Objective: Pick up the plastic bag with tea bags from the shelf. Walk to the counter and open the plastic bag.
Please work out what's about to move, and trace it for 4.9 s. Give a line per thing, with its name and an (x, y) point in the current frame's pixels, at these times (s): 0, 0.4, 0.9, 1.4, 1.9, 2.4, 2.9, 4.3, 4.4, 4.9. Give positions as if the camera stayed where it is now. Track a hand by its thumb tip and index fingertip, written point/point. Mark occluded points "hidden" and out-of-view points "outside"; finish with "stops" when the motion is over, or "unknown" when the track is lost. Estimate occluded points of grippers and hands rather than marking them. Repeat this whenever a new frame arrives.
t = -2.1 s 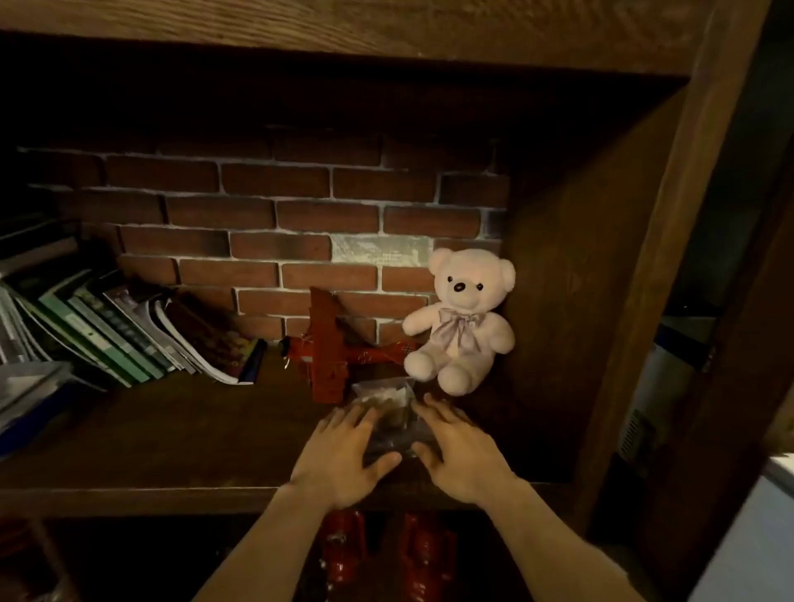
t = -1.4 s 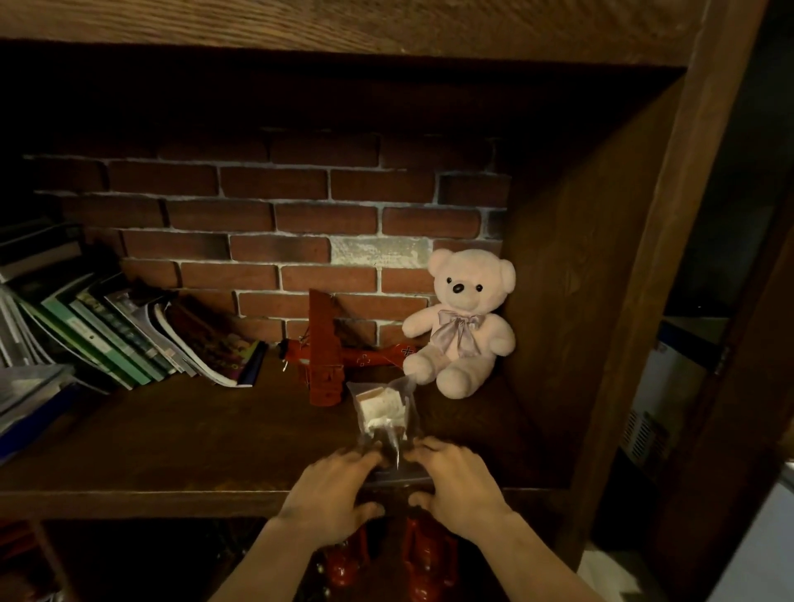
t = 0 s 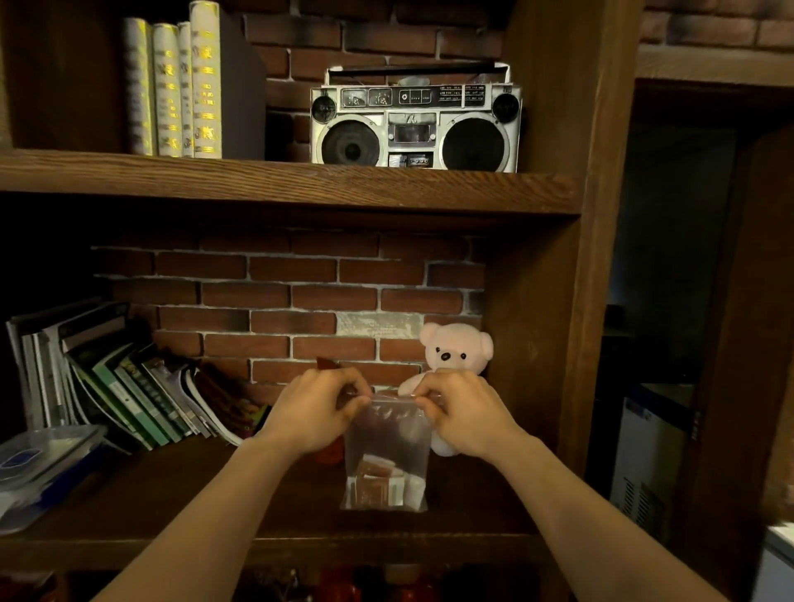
clear plastic zip bag: (387, 454) (382, 469) (349, 468) (359, 528) outside hidden hidden hidden hidden hidden
left hand: (367, 397)/(369, 398) (357, 399)/(358, 399) (329, 420)/(332, 416) (343, 466)/(346, 465) (647, 562)/(653, 563) unknown
right hand: (421, 397)/(413, 400) (409, 397)/(401, 395) (380, 416)/(374, 417) (394, 469)/(391, 468) (770, 601)/(749, 601) unknown

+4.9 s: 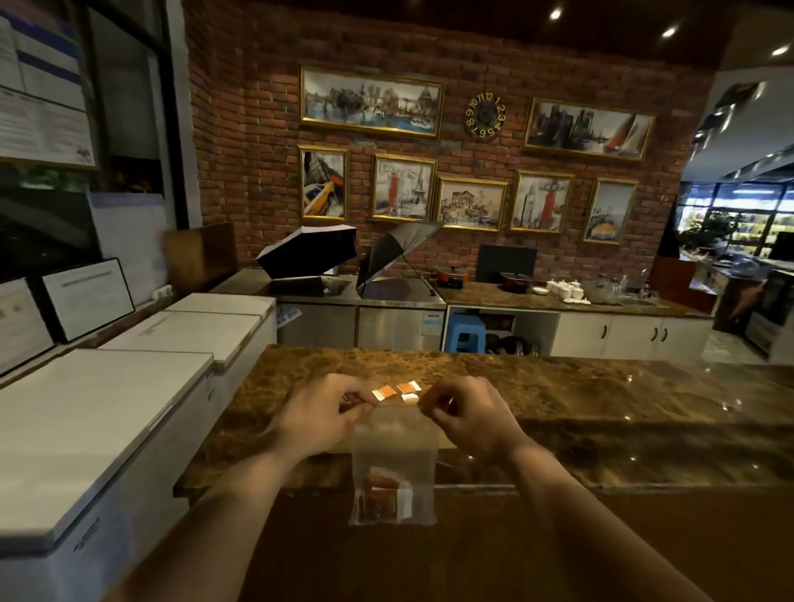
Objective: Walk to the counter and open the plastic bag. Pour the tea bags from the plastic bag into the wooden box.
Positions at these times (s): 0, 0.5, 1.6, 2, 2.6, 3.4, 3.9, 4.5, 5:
clear plastic zip bag: (393, 467) (390, 387) (413, 343) (403, 341) (405, 342) (395, 338) (413, 323) (400, 366) (402, 392)
left hand: (370, 406)/(381, 402) (374, 353)/(378, 352) (406, 321)/(408, 323) (405, 320)/(405, 318) (397, 322)/(397, 327) (387, 310)/(387, 314) (388, 296)/(395, 298) (377, 321)/(372, 326) (400, 368)/(410, 357)
right hand: (426, 409)/(418, 407) (409, 351)/(406, 352) (429, 312)/(434, 308) (410, 313)/(410, 319) (413, 319)/(411, 322) (430, 344)/(425, 351) (424, 349)/(413, 352) (432, 359)/(427, 358) (419, 373)/(410, 360)

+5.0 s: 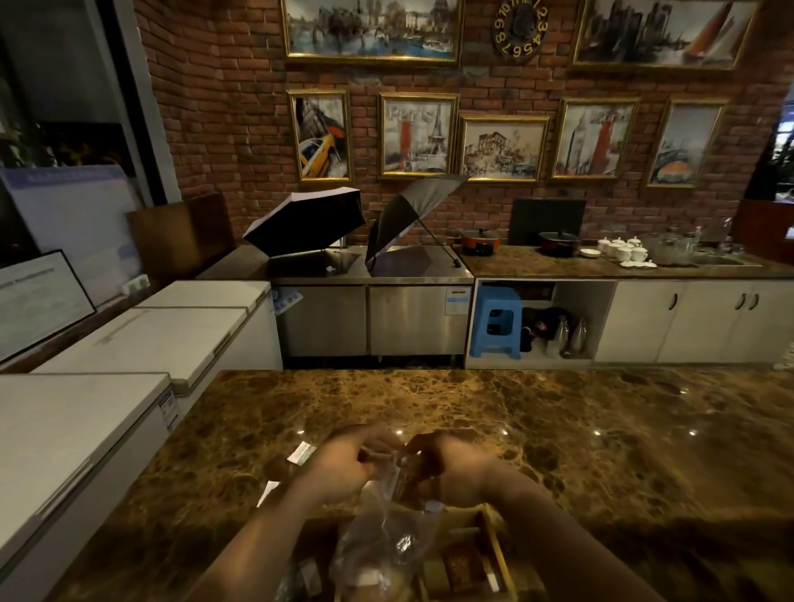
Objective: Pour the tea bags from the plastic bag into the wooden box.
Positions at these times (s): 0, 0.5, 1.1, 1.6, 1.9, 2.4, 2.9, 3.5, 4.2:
clear plastic zip bag: (385, 528) (380, 528) (377, 518) (396, 470) (453, 504) (460, 513) (469, 472) (519, 464) (633, 558)
left hand: (383, 467)/(401, 443) (367, 463)/(373, 453) (370, 453)/(378, 443) (388, 410)/(395, 397) (424, 424)/(426, 410) (431, 448)/(444, 424) (435, 484)/(428, 439) (462, 447)/(457, 427) (523, 484)/(513, 447)
right hand: (418, 486)/(403, 446) (408, 473)/(393, 453) (390, 480)/(391, 436) (398, 422)/(406, 416) (436, 430)/(445, 432) (465, 450)/(460, 441) (485, 418)/(482, 417) (580, 437)/(573, 437) (694, 552)/(708, 558)

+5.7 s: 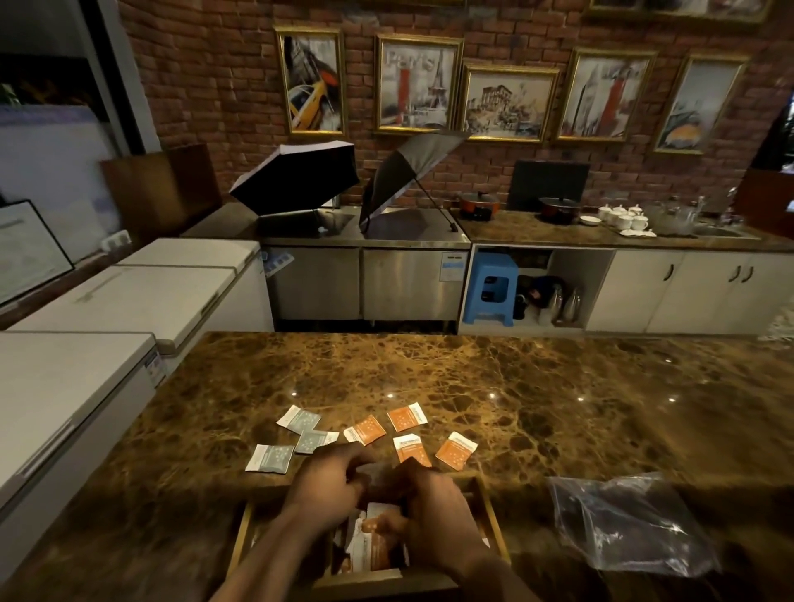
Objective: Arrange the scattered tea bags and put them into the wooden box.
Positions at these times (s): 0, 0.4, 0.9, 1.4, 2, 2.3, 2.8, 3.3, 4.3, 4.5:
orange tea bag: (411, 451) (411, 451) (411, 451) (411, 451) (411, 451) (411, 451) (417, 454) (410, 445) (437, 532) (437, 532)
orange tea bag: (455, 451) (455, 451) (455, 451) (455, 451) (455, 451) (455, 451) (460, 438) (469, 436) (466, 535) (466, 535)
orange tea bag: (378, 478) (405, 452) (444, 491) (457, 507) (459, 534) (459, 534) (459, 534) (459, 534) hidden hidden
left hand: (368, 475)/(378, 461) (395, 447)/(404, 438) (441, 485)/(443, 480) (440, 492)/(449, 490) (436, 516)/(452, 511) (370, 449)/(382, 436) (418, 454)/(426, 437) (408, 442)/(415, 436) (420, 471)/(417, 456) (376, 442)/(374, 426)
right hand: (377, 516)/(381, 472) (416, 469)/(417, 449) (477, 514)/(477, 493) (479, 491)/(470, 482) (486, 487)/(476, 479) (483, 462)/(473, 449) (448, 447)/(443, 436) (460, 441)/(461, 432) (472, 466)/(455, 452) (460, 437)/(456, 436)

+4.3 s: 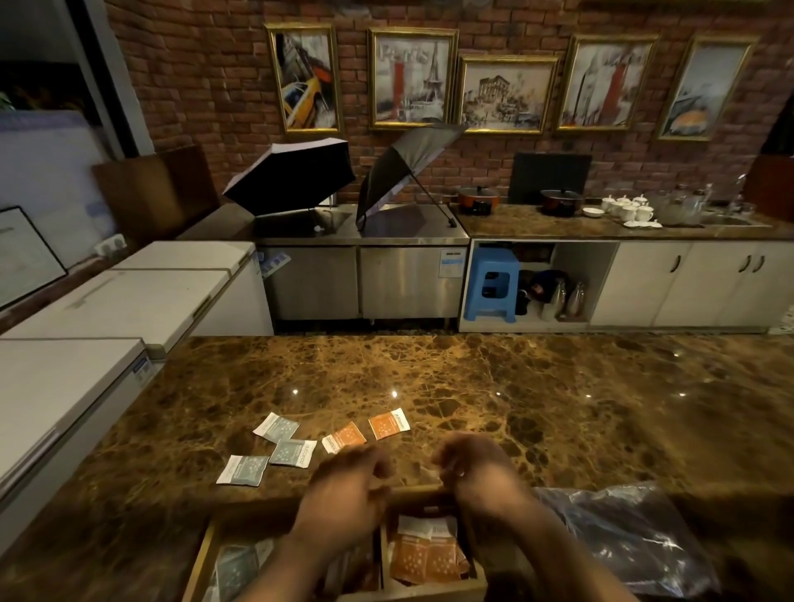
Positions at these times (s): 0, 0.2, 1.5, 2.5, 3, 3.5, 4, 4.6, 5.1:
orange tea bag: (388, 423) (388, 423) (411, 448) hidden hidden hidden hidden hidden hidden
green tea bag: (293, 453) (293, 453) (293, 453) (293, 453) (293, 453) (282, 450) (288, 472) (243, 565) hidden
green tea bag: (242, 470) (242, 470) (242, 470) (245, 469) (246, 469) (233, 470) (232, 540) (217, 575) hidden
left hand: (392, 486)/(389, 470) (351, 453)/(350, 436) (338, 454)/(338, 446) (283, 476)/(282, 466) (240, 472)/(248, 446) (228, 477)/(229, 459) (233, 519)/(241, 498) (211, 468)/(220, 454) (265, 436)/(283, 399)
right hand: (450, 479)/(433, 464) (439, 447)/(435, 446) (413, 437)/(405, 436) (414, 462)/(410, 456) (302, 444)/(304, 434) (298, 451)/(288, 450) (303, 448)/(288, 450) (280, 477)/(269, 479) (301, 442)/(303, 433)

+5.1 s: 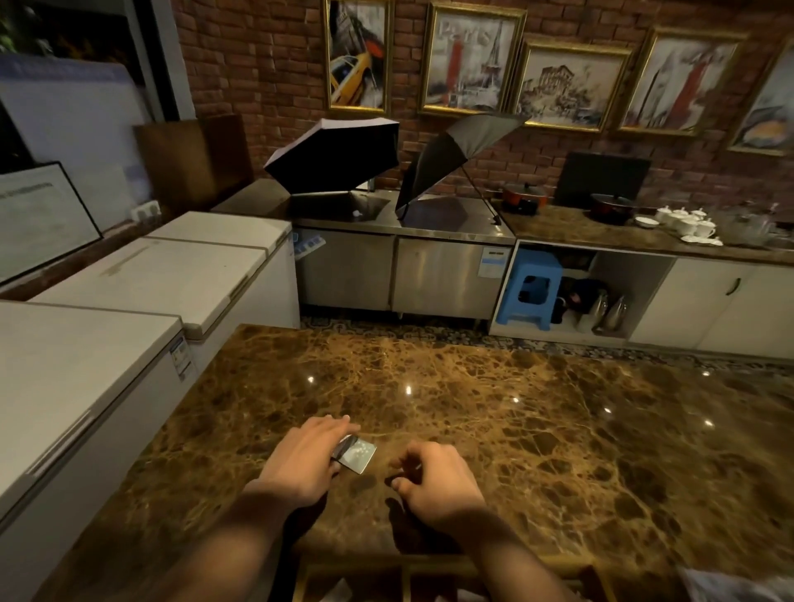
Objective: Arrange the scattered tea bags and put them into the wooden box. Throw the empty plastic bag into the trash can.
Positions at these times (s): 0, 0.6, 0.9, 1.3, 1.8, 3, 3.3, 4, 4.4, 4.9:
clear plastic zip bag: (739, 588) (739, 588) (739, 588) (739, 588) (739, 588) (646, 584) (649, 564) (620, 387) (620, 354) (577, 349)
green tea bag: (354, 453) (345, 459) (369, 503) outside hidden hidden hidden hidden hidden hidden
left hand: (342, 460)/(361, 417) (351, 466)/(342, 435) (378, 536)/(367, 490) outside (534, 552)/(501, 470) outside outside (729, 453)/(735, 412) (732, 416)/(736, 368) (686, 418)/(689, 362)
right hand: (393, 478)/(393, 466) (401, 475)/(415, 434) (394, 488)/(418, 435) (409, 499)/(418, 449) (613, 523)/(605, 488) outside outside outside outside outside

